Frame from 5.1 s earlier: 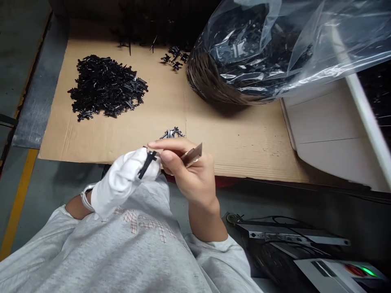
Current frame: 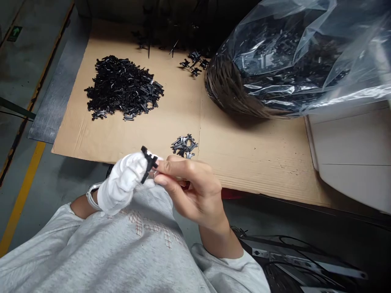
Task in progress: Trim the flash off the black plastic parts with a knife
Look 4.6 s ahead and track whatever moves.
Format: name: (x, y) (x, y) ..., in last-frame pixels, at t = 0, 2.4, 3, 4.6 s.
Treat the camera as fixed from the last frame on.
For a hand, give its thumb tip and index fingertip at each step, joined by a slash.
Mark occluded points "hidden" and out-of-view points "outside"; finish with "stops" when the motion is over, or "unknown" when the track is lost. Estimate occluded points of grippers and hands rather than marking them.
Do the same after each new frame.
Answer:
metal utility knife: (158, 171) (167, 172) (193, 158) (181, 154)
black plastic part: (148, 164) (151, 165) (159, 161) hidden
left hand: (152, 155)/(166, 167) (151, 152)/(146, 187) (168, 158)/(138, 173) (156, 137)/(152, 144)
right hand: (152, 178)/(149, 174) (161, 178)/(162, 163) (160, 160)/(162, 159) (160, 146)/(159, 149)

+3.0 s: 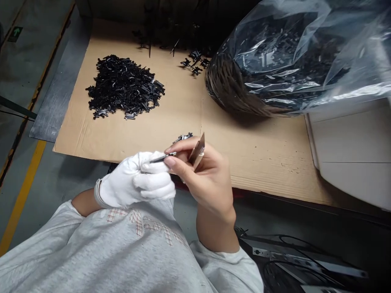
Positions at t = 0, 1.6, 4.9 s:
metal utility knife: (197, 155) (184, 152) (166, 182)
black plastic part: hidden (161, 143) (157, 175)
left hand: (171, 155)/(140, 170) (158, 134)/(154, 142) (179, 159)/(164, 183)
right hand: (163, 157)/(165, 156) (162, 144)/(162, 147) (161, 191)/(160, 183)

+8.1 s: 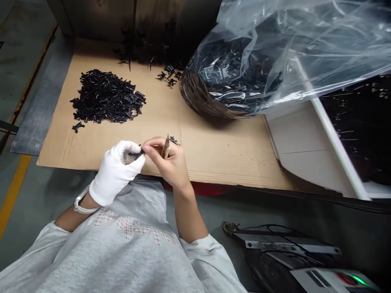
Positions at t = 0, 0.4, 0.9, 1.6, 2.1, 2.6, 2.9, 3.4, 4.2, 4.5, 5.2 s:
metal utility knife: (166, 150) (173, 152) (145, 165) (146, 177) (144, 176) (145, 174) (166, 158) (169, 156) (167, 150) (171, 156) (165, 151)
black plastic part: (137, 154) (141, 154) (140, 155) (137, 172) (138, 170) (138, 169) (140, 167) (142, 163) (139, 166) (147, 158) hidden
black plastic part: (78, 127) (78, 127) (78, 127) (78, 127) (78, 127) (78, 127) (78, 127) (78, 127) (78, 127) (78, 127) (119, 147)
left hand: (144, 153)/(138, 151) (132, 141)/(140, 159) (144, 166)/(143, 154) (138, 161)/(133, 198) unknown
right hand: (140, 147)/(139, 151) (146, 148)/(144, 150) (143, 168)/(136, 144) (142, 184)/(133, 159) (140, 182)/(130, 156) (144, 179)/(134, 158) (140, 166)/(138, 156) (142, 155)/(154, 166) (164, 154)/(146, 155) (149, 154)/(150, 162) (147, 149)/(146, 145)

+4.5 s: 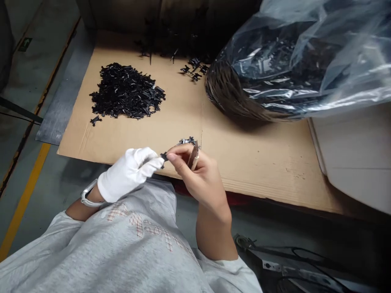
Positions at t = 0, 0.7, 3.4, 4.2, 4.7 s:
metal utility knife: (193, 158) (184, 152) (165, 180) (193, 167) (200, 155)
black plastic part: (96, 120) (136, 144) hidden hidden (180, 161)
left hand: (157, 160)/(151, 167) (136, 145)/(138, 146) unknown
right hand: (168, 153)/(167, 162) (165, 148)/(164, 143) (156, 184)/(150, 156) (157, 168)/(155, 152) (166, 148)/(168, 157)

